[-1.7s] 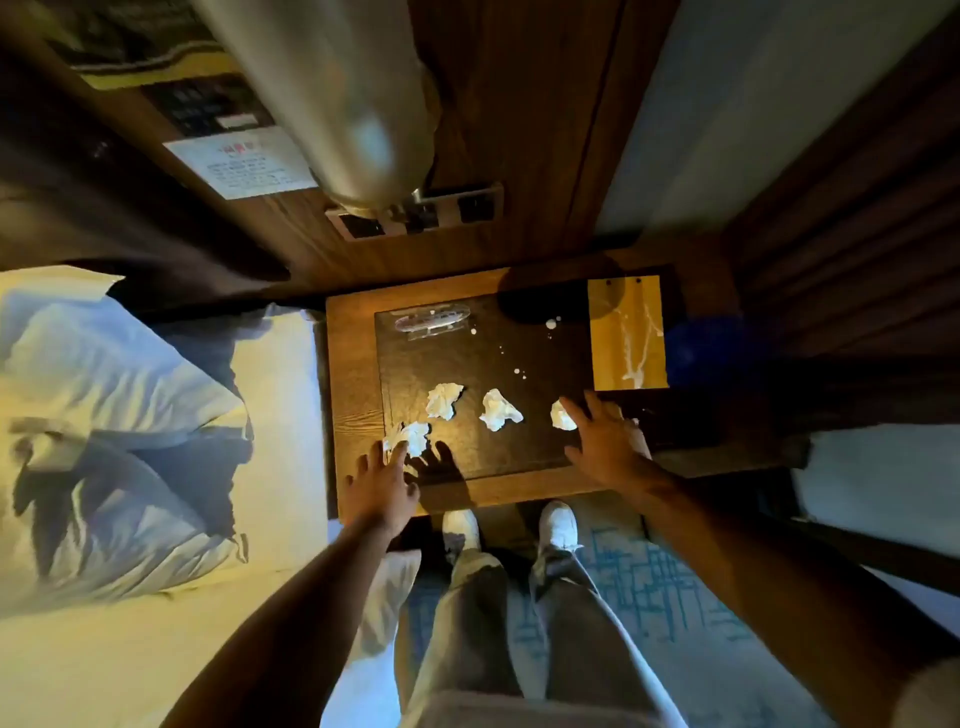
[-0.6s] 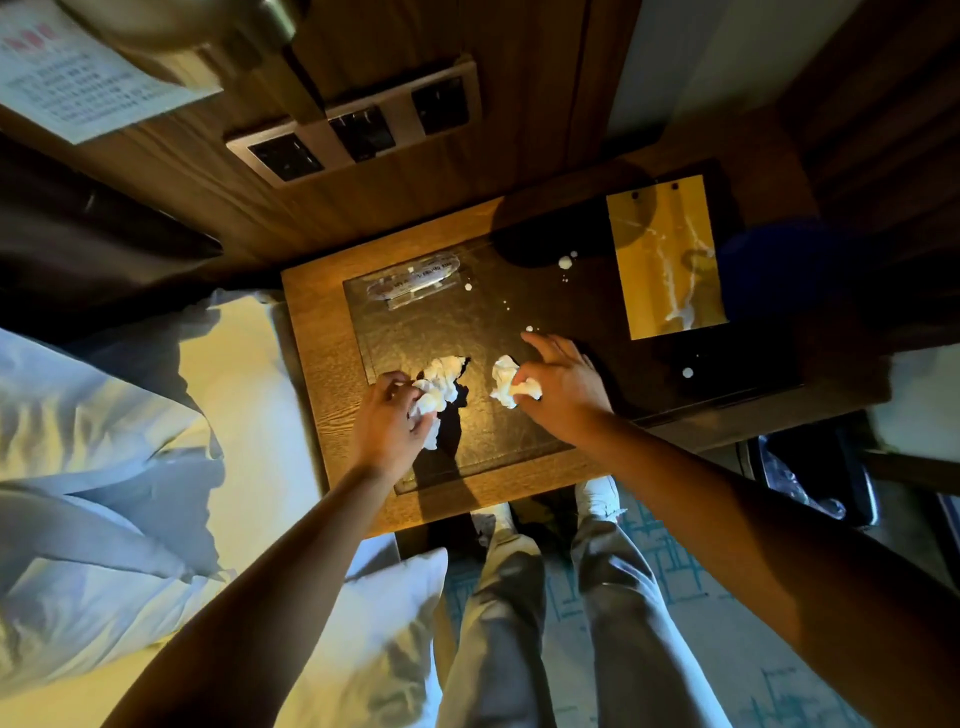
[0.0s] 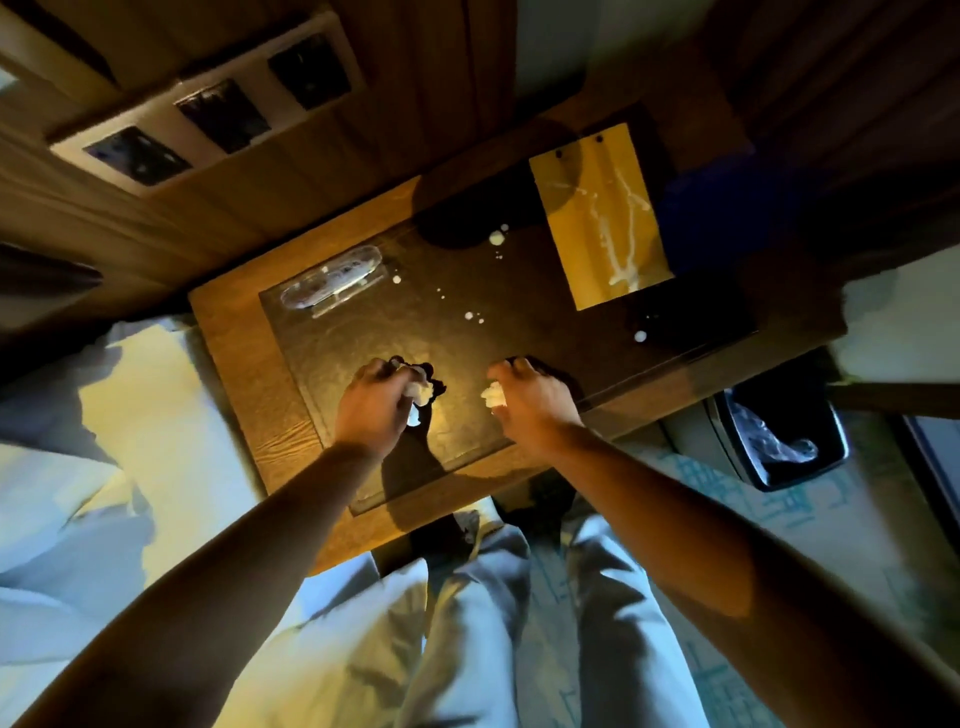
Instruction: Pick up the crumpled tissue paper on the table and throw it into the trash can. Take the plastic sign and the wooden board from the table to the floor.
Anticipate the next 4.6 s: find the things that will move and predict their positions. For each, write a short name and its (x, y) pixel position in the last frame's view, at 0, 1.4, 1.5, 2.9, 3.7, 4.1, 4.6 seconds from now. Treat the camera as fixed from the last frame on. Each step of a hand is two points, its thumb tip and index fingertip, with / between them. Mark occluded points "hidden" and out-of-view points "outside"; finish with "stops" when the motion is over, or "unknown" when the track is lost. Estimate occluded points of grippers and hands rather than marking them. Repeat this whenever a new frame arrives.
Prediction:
crumpled white tissue: (413, 413) (774, 434) (774, 432) hidden hidden hidden hidden
crumpled white tissue: (422, 392) (779, 418) (781, 417) hidden hidden hidden hidden
crumpled white tissue: (492, 393) (813, 439) (811, 432) hidden hidden hidden hidden
crumpled white tissue: (497, 399) (803, 450) (801, 443) hidden hidden hidden hidden
clear plastic sign: (334, 281) (334, 281) (334, 281) (334, 281) (334, 281) (345, 276) (364, 272)
wooden clipboard: (600, 218) (600, 218) (600, 218) (600, 218) (600, 218) (593, 219) (571, 222)
left hand: (410, 392)/(418, 380) (766, 415)/(777, 409) (770, 412)/(781, 407) (747, 354)/(720, 354) (347, 287)/(327, 253) (330, 268)/(329, 254) (338, 259)/(343, 245)
right hand: (499, 406)/(493, 370) (819, 445)/(823, 454) (816, 439)/(820, 448) (854, 347)/(862, 323) (635, 192)/(659, 172) (644, 190)/(642, 204) (618, 187)/(615, 193)

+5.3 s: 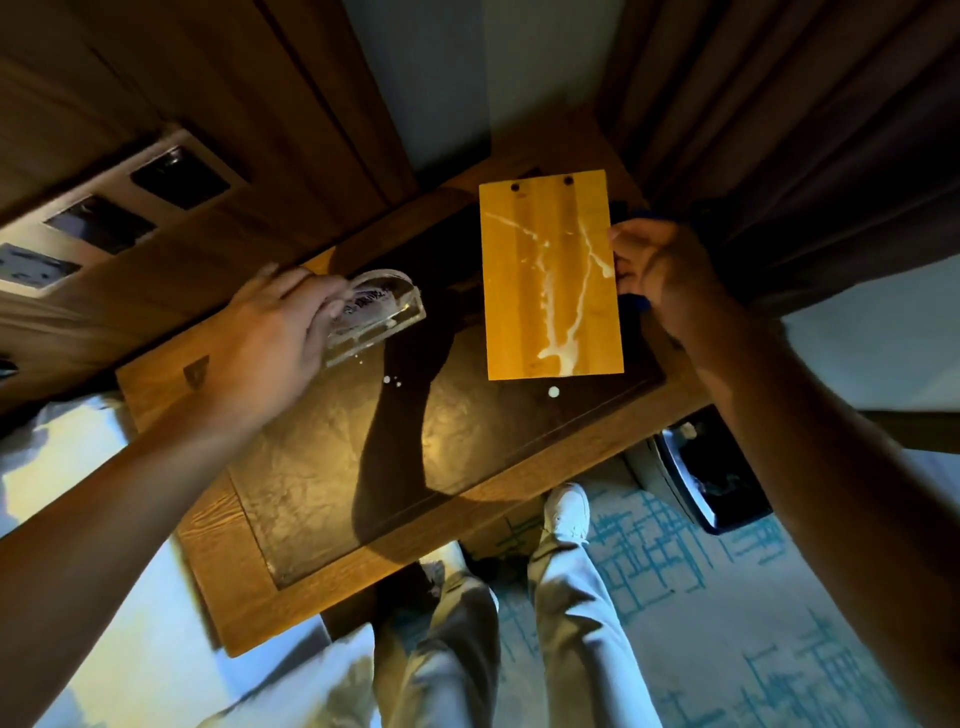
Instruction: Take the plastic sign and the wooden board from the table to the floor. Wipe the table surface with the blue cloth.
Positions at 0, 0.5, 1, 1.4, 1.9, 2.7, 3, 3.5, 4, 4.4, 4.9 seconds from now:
clear plastic sign: (367, 314) (564, 323) (835, 548) (817, 615) (758, 579) (747, 561) (734, 553) (724, 548) hidden hidden hidden
wooden clipboard: (550, 276) (759, 390) (903, 689) (809, 714) (736, 642) (717, 593) (704, 584) (708, 586) stops
left hand: (331, 298)/(339, 285) (552, 300)/(558, 279) (862, 541)/(861, 529) (832, 609)/(825, 599) (765, 559)/(759, 561) (756, 539)/(755, 551) (742, 531)/(741, 542) (729, 537)/(732, 534) (845, 603)/(834, 585) (634, 420)/(633, 370) (413, 468)/(350, 459)
right hand: (611, 235)/(600, 238) (880, 393)/(869, 391) outside outside (774, 681)/(769, 674) (752, 624)/(747, 619) (737, 618)/(735, 614) (743, 620)/(740, 621) (880, 611)/(863, 618) (788, 434)/(821, 391) (584, 315)/(599, 269)

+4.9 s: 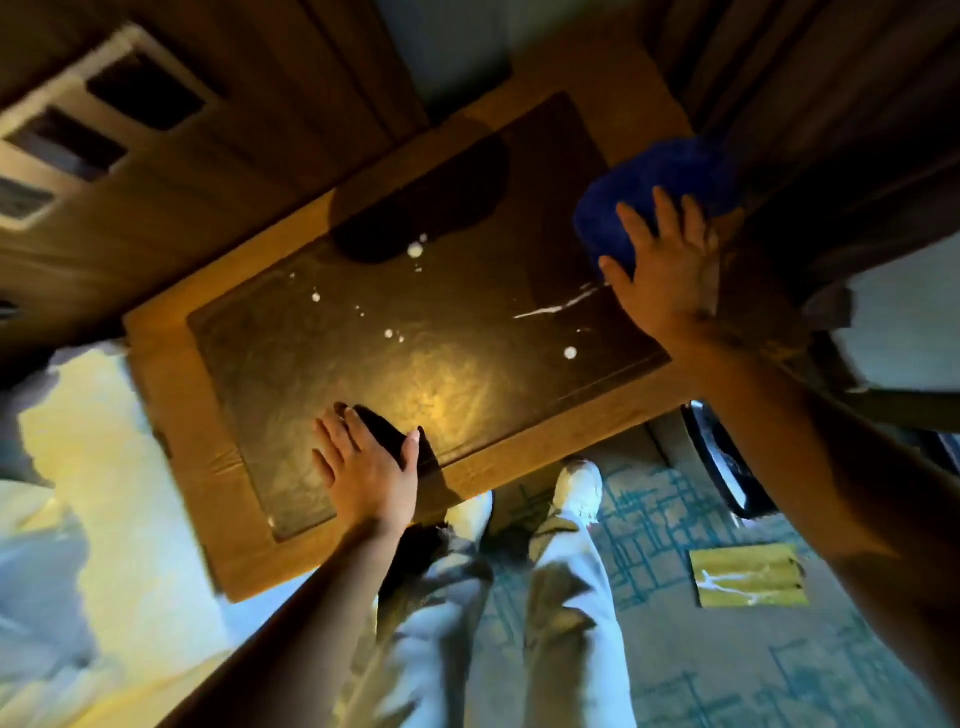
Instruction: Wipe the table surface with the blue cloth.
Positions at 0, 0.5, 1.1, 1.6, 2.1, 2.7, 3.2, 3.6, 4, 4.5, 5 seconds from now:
blue cloth: (653, 195) (595, 229) (591, 325) (563, 299) (591, 280) (468, 400) (525, 299) (472, 235) (416, 273) (498, 231) (416, 352)
left hand: (413, 430)/(349, 416) (406, 438)/(341, 429) (352, 438)/(290, 429) (350, 445)/(291, 428) (344, 452)/(270, 417) (339, 452)/(268, 416) (302, 466)/(239, 425) stops
right hand: (610, 265)/(631, 211) (603, 255)/(607, 229) (530, 361)/(559, 313) (508, 341)/(531, 295) (557, 318)/(572, 279) (449, 434)/(451, 405) (504, 329)/(526, 280) (444, 238)/(453, 195) (409, 304)/(397, 272) (483, 238)/(497, 200) (399, 392)/(401, 346)

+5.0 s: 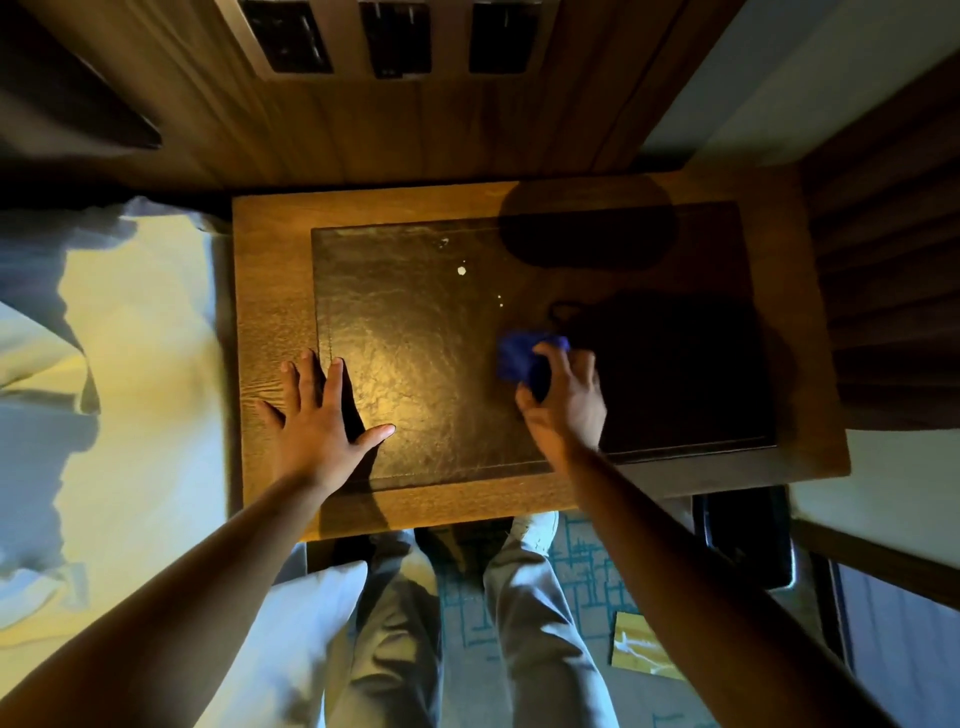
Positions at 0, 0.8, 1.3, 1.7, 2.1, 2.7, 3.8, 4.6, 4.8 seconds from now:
blue cloth: (530, 359) (498, 284) (440, 326) (446, 225) (427, 298) (446, 245) (541, 395) (903, 531) outside
left hand: (394, 424)/(334, 361) (374, 438)/(322, 375) (372, 447)/(320, 378) (375, 445)/(320, 375) (373, 445)/(320, 377) (374, 445)/(320, 376) (537, 367)/(535, 363) (930, 523)/(898, 511) outside/(951, 548)
right hand: (521, 392)/(538, 351) (500, 325)/(502, 284) (452, 356)/(453, 313) (457, 246)/(463, 206) (424, 321)/(431, 287) (461, 260)/(470, 226) (555, 400)/(563, 378) (903, 555)/(891, 573) outside

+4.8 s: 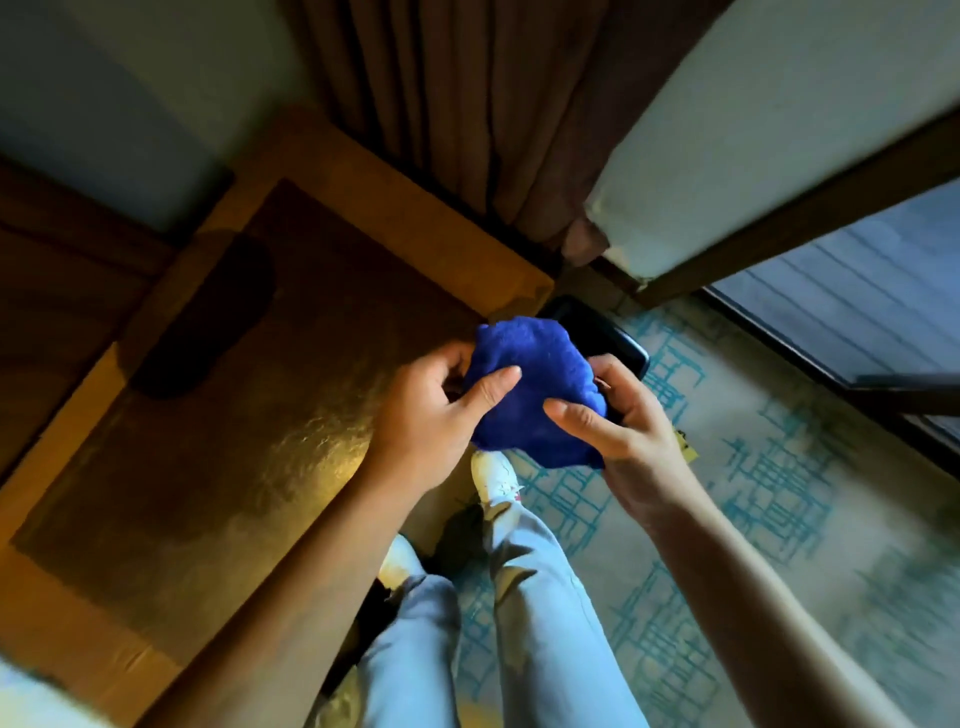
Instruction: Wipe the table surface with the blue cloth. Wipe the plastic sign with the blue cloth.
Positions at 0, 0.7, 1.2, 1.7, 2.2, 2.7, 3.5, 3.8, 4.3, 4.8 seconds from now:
clear plastic sign: (619, 413) (619, 413) (619, 413) (619, 413) (627, 426) (763, 500) (870, 471) (876, 501) (892, 564) (874, 522)
blue cloth: (534, 390) (678, 508) (713, 616) (671, 573) (658, 563) (854, 578) (944, 557) outside outside outside
left hand: (516, 366)/(499, 373) (661, 477)/(669, 463) (655, 492)/(665, 463) (633, 429)/(635, 417) (625, 418)/(622, 420) (813, 505)/(789, 489) outside/(914, 474) outside/(920, 508) outside/(945, 560) outside/(923, 533)
right hand: (547, 410)/(562, 396) (699, 525)/(699, 502) (716, 621)/(721, 618) (670, 576)/(676, 576) (654, 563)/(663, 565) (853, 584)/(876, 576) (927, 588)/(926, 548) (951, 601)/outside outside outside

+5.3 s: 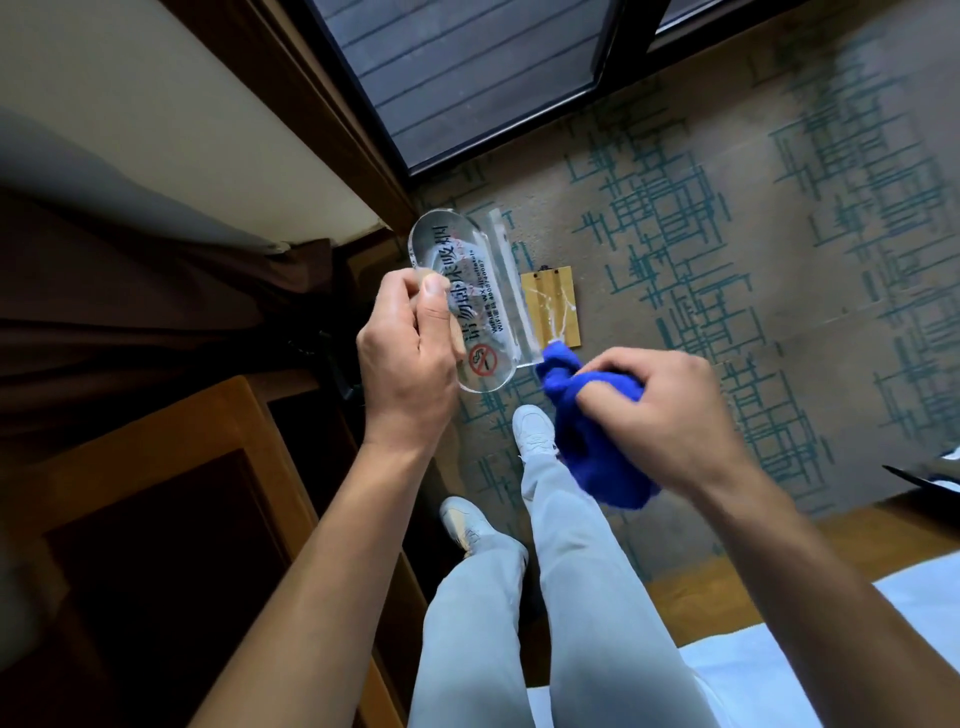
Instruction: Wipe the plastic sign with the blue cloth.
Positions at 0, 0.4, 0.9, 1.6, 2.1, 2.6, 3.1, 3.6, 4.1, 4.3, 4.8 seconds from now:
clear plastic sign: (473, 299) (493, 298) (500, 268) (483, 295) (473, 304) (436, 277) (422, 281) (432, 291) (418, 269) (416, 275) (417, 253)
blue cloth: (597, 428) (589, 324) (563, 320) (568, 353) (570, 240) (479, 300) (518, 382) (471, 247) (465, 309) (474, 351) (496, 453)
left hand: (425, 276)/(443, 295) (452, 272)/(470, 282) (412, 270)/(448, 298) (422, 253)/(499, 263) (408, 261)/(495, 279) (392, 243)/(474, 250) (371, 246)/(445, 251) (399, 252)/(451, 255) (407, 272)/(445, 261) (398, 251)/(434, 247) (378, 219)/(389, 200)
right hand: (591, 388)/(577, 394) (560, 278)/(550, 250) (533, 287)/(562, 247) (539, 363)/(560, 298) (576, 193)/(564, 176) (464, 282)/(476, 266) (515, 325)/(525, 340) (456, 242)/(455, 202) (461, 279)/(440, 240) (469, 318)/(438, 288) (485, 417)/(465, 422)

